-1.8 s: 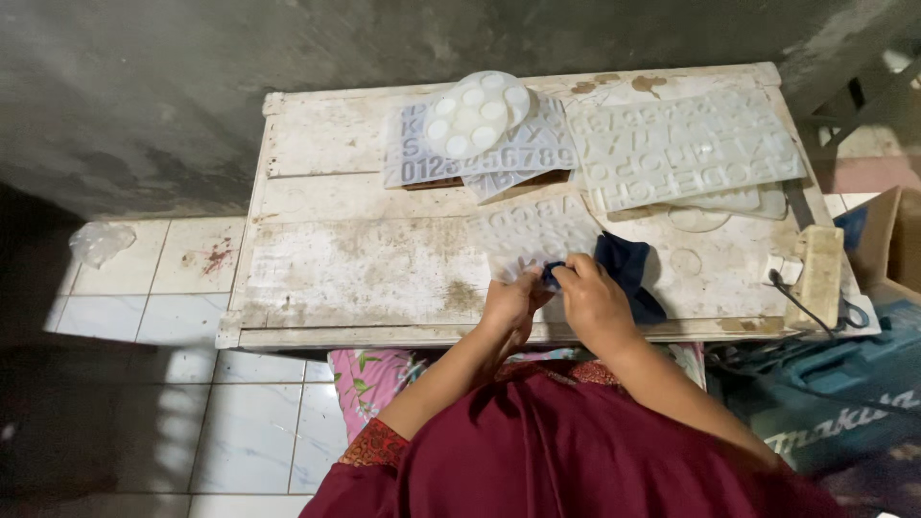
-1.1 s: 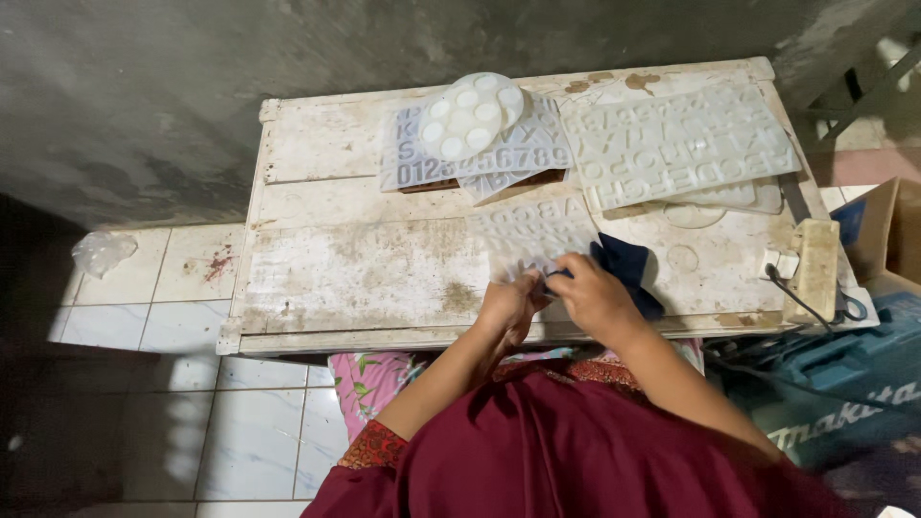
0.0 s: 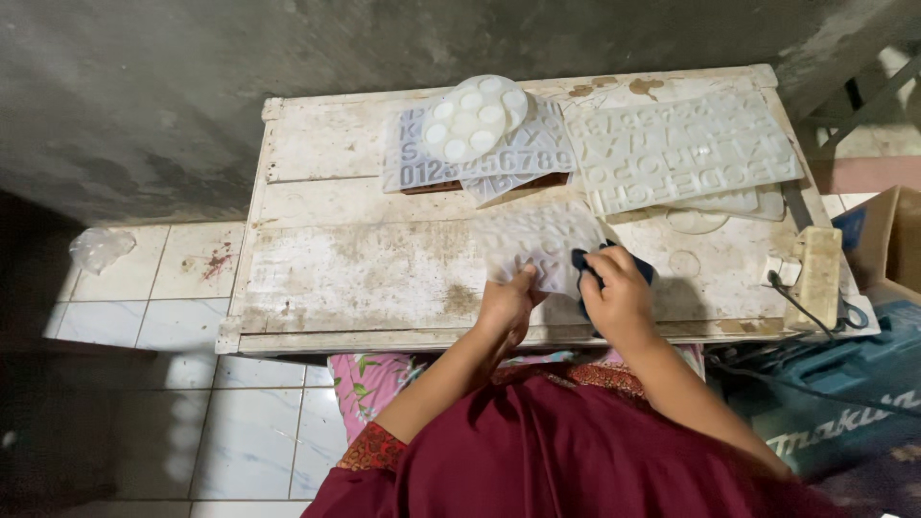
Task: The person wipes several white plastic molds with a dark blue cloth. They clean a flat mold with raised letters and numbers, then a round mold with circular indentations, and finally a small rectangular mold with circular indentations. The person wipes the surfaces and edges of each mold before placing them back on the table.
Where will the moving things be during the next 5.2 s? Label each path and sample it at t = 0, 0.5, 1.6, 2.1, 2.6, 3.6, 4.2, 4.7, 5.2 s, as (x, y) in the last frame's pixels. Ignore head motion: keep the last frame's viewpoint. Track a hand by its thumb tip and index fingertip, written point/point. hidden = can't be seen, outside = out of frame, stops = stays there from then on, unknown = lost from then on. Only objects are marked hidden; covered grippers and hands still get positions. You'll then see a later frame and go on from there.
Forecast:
dark blue cloth: (616, 278) (623, 285) (628, 287) (631, 281) (633, 281) (632, 290) stops
left hand: (534, 265)/(524, 256) (541, 275)/(533, 266) (531, 273)/(547, 285) (538, 260)/(558, 278) (539, 263)/(548, 275) (536, 264)/(547, 276) (538, 258)/(548, 269) (536, 260)/(546, 273) (539, 270)/(552, 278)
right hand: (590, 272)/(583, 261) (558, 299)/(555, 293) (554, 288)/(559, 285) (567, 289)/(562, 281) (568, 279)/(561, 281) (560, 291)/(563, 292) (565, 276)/(567, 283) (563, 291)/(560, 292) (551, 304)/(561, 296)

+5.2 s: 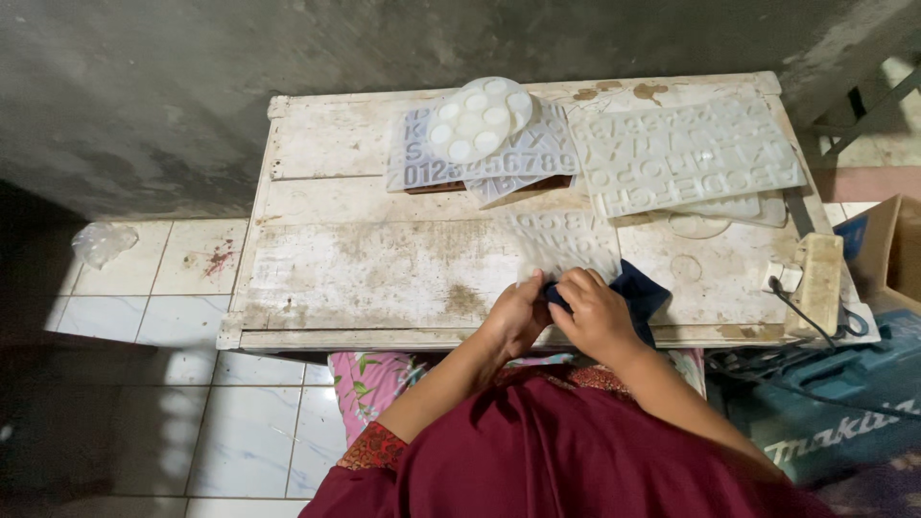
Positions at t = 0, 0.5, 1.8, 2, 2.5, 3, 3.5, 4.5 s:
translucent white alphabet mold: (561, 248) (563, 246) (564, 244) (568, 245) (565, 244) (563, 243) (566, 246) (562, 213)
left hand: (540, 271)/(553, 280) (548, 283)/(555, 274) (560, 297)/(578, 279) (552, 302)/(563, 282) (538, 273)/(551, 273) (531, 276)/(546, 278) (532, 271)/(548, 273) (505, 253)/(497, 253)
right hand: (551, 304)/(562, 297) (562, 298)/(572, 292) (559, 288)/(554, 285) (559, 288)/(559, 285) (559, 299)/(559, 291) (547, 301)/(544, 303) (544, 313)/(547, 293) (644, 242)/(658, 239)

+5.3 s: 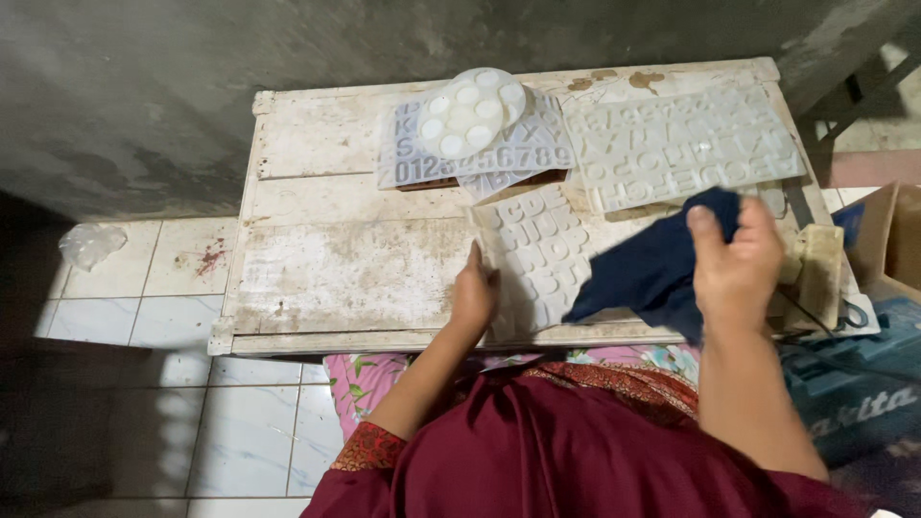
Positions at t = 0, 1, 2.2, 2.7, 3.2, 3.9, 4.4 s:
dark blue cloth: (658, 268) (573, 243) (569, 220) (560, 215) (559, 229) (549, 227) (533, 227)
left hand: (493, 274)/(471, 241) (531, 292)/(509, 226) (540, 295)/(515, 222) (542, 292)/(512, 222) (541, 294)/(501, 237) (540, 295)/(495, 240) (544, 294)/(505, 258)
right hand: (699, 209)/(713, 208) (531, 275)/(524, 248) (570, 215)/(571, 212) (566, 214)/(568, 215) (511, 228)/(498, 210) (561, 230)/(564, 205) (492, 230)/(482, 231)

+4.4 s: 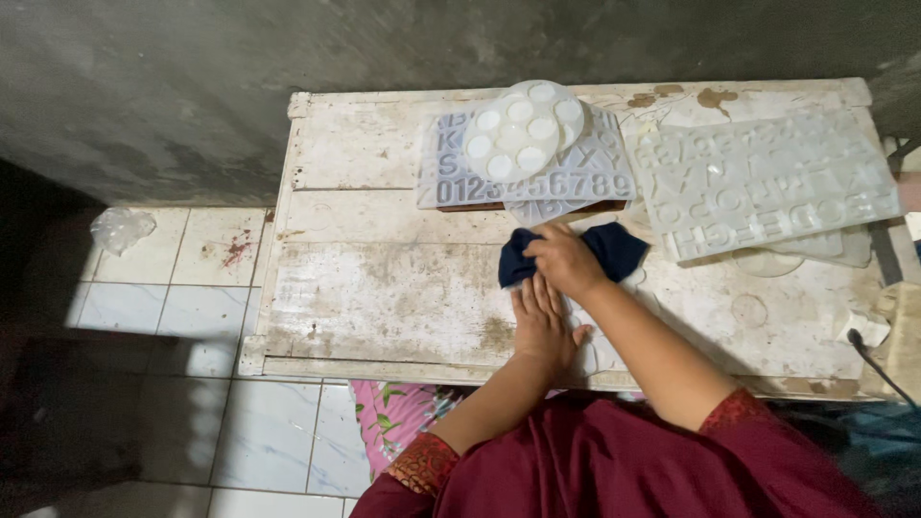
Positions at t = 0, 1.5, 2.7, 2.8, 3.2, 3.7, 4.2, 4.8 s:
dark blue cloth: (583, 253) (594, 269) (660, 303) (662, 317) (668, 327) (651, 286) (646, 291) (666, 299)
left hand: (592, 328)/(551, 285) (577, 323)/(563, 288) (585, 305)/(573, 261) (588, 304)/(577, 259) (596, 312)/(584, 264) (604, 319)/(580, 263) stops
right hand: (538, 253)/(527, 254) (616, 265)/(619, 254) (601, 298)/(597, 283) (595, 304)/(606, 278) (612, 322)/(601, 308) (601, 275)/(596, 257) (603, 285)/(599, 272) (636, 284)/(639, 285)

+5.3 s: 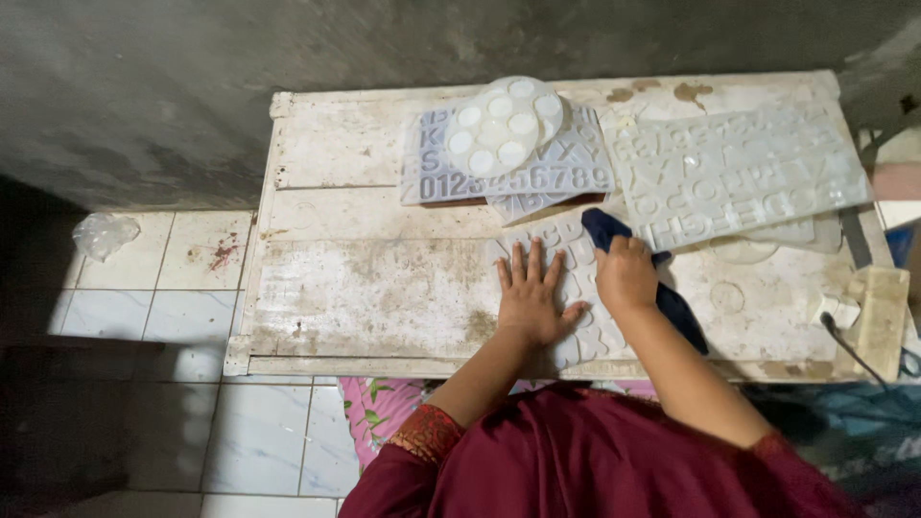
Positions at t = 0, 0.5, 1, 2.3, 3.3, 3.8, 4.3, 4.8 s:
dark blue cloth: (645, 270) (634, 276) (610, 275) (616, 276) (580, 264) (589, 283) (590, 258) (594, 281)
left hand: (586, 306)/(561, 252) (588, 302)/(545, 249) (570, 315)/(532, 258) (574, 305)/(531, 247) (556, 299)/(508, 253) (530, 288)/(508, 251) (570, 303)/(509, 253) (554, 303)/(507, 250)
right hand: (600, 250)/(616, 247) (591, 264)/(601, 265) (553, 267)/(550, 256) (575, 271)/(587, 269) (538, 254)/(545, 244) (538, 274)/(543, 274) (577, 263)/(576, 256) (548, 281)/(559, 284)

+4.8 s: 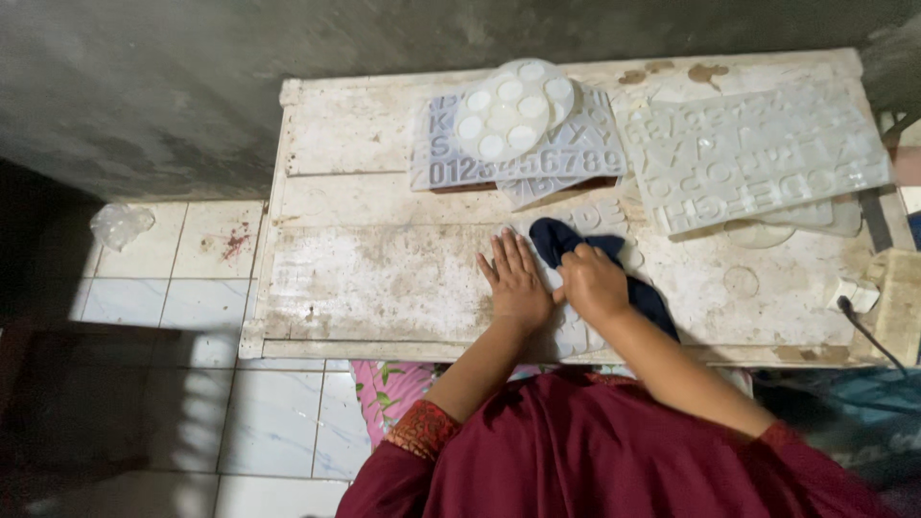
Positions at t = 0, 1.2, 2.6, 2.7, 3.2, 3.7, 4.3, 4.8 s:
dark blue cloth: (606, 269) (614, 267) (629, 280) (630, 285) (634, 260) (643, 275) (629, 273) (625, 255)
left hand: (565, 291)/(518, 238) (556, 274)/(543, 247) (561, 271)/(547, 237) (561, 271)/(547, 237) (561, 271)/(548, 238) (560, 272)/(548, 237) (560, 272)/(541, 255) (557, 272)/(547, 238)
right hand: (559, 269)/(571, 272) (571, 270)/(583, 265) (577, 281)/(593, 281) (580, 289)/(594, 291) (612, 269)/(618, 258) (607, 276)/(625, 279) (591, 286)/(580, 258) (638, 267)/(624, 244)

